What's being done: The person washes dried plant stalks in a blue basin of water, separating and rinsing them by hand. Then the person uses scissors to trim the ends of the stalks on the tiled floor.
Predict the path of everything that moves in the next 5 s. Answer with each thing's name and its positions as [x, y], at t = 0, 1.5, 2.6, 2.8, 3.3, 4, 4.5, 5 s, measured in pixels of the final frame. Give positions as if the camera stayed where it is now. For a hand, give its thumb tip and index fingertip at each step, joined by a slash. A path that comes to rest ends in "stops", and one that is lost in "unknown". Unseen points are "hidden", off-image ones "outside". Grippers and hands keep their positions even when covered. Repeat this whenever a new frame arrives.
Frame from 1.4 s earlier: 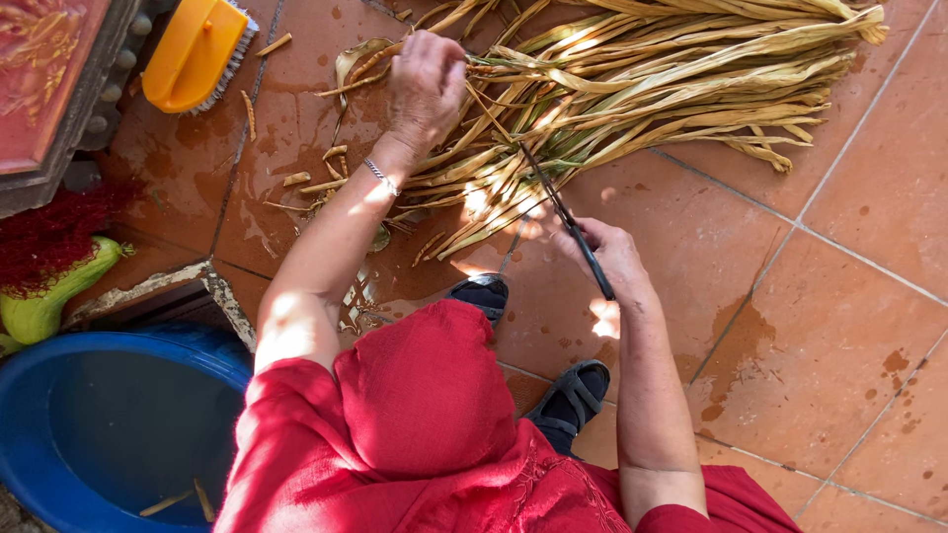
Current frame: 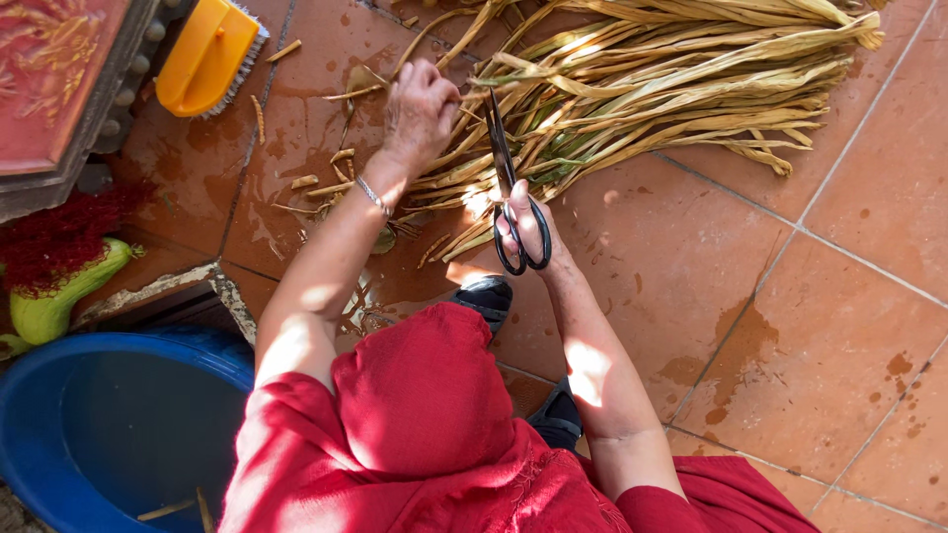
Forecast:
black scissors: [507, 185] [657, 264] [673, 171] [668, 174] [667, 157] [664, 165] [806, 89] hidden
bundle of dried plant stalks: [630, 95] [630, 95] [628, 112] [611, 125] [600, 126] [601, 135] [699, 100] outside
left hand: [466, 89]/[461, 85] [680, 118]/outside [653, 108]/[640, 78] [637, 123]/[608, 124] [621, 133]/[585, 119] [618, 139]/[596, 150] [725, 100]/[701, 118] outside/[945, 57]
right hand: [519, 172]/[501, 213] [655, 250]/[658, 245] [703, 129]/[684, 136] [690, 137]/[671, 147] [664, 130]/[665, 137] [665, 138]/[662, 153] [791, 81]/[816, 87] unknown

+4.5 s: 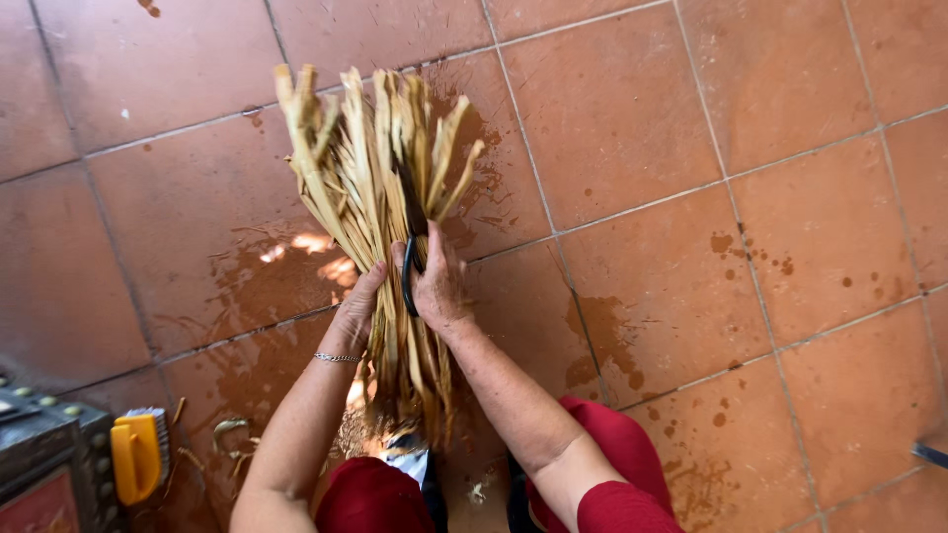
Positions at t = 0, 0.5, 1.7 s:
black scissors: [410, 225] [287, 224] outside
bundle of dried plant stalks: [388, 252] [311, 270] outside
left hand: [385, 256]/[410, 246] [320, 313]/[360, 265] unknown
right hand: [390, 240]/[423, 211] [275, 312]/[336, 193] outside

